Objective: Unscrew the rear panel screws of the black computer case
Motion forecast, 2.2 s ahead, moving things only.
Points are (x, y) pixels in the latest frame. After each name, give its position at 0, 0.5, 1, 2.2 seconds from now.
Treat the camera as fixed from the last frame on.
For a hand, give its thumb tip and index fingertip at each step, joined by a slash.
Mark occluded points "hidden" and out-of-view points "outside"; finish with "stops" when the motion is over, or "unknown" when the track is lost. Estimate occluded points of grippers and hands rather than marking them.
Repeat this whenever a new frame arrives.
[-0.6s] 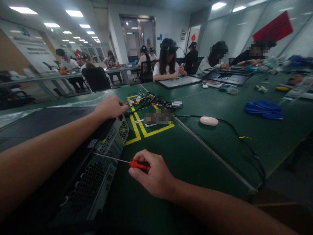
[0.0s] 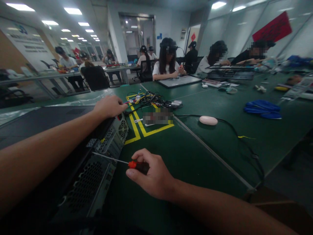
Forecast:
red and black screwdriver: (131, 164) (131, 164) (131, 164) (144, 146)
right hand: (124, 173)/(130, 165) (126, 173)/(133, 167) (125, 173)/(132, 166) (134, 157)/(144, 154)

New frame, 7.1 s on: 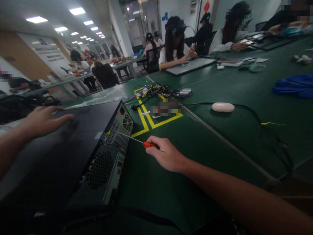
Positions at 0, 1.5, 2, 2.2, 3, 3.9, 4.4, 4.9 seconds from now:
red and black screwdriver: (145, 144) (140, 149) (140, 150) (139, 150) (136, 152) stops
right hand: (144, 149)/(148, 152) (137, 155)/(138, 154) (137, 155)/(138, 155) (137, 155)/(137, 155) (134, 159)/(139, 153) stops

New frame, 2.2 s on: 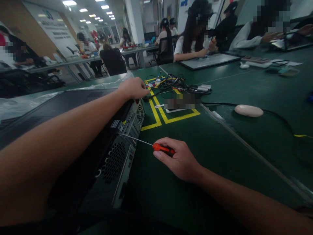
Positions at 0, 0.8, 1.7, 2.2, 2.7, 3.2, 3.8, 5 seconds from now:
right hand: (153, 152)/(152, 151) (149, 155)/(155, 150) (149, 155)/(155, 149) (149, 155)/(155, 150) (149, 156)/(155, 150) (148, 156)/(153, 151) (143, 162)/(153, 150) (143, 159)/(154, 150)

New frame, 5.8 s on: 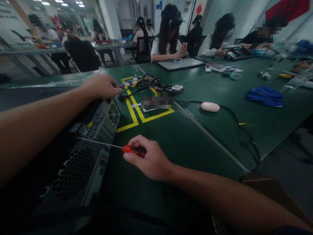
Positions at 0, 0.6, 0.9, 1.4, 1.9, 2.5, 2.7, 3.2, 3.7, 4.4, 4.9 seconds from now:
right hand: (118, 158)/(127, 151) (120, 161)/(128, 151) (119, 159)/(128, 150) (120, 159)/(127, 150) (119, 159)/(127, 151) (121, 153)/(124, 152) (121, 152)/(122, 151) (118, 159)/(127, 150) (118, 159)/(127, 150) (117, 158)/(127, 150) (121, 155)/(126, 151)

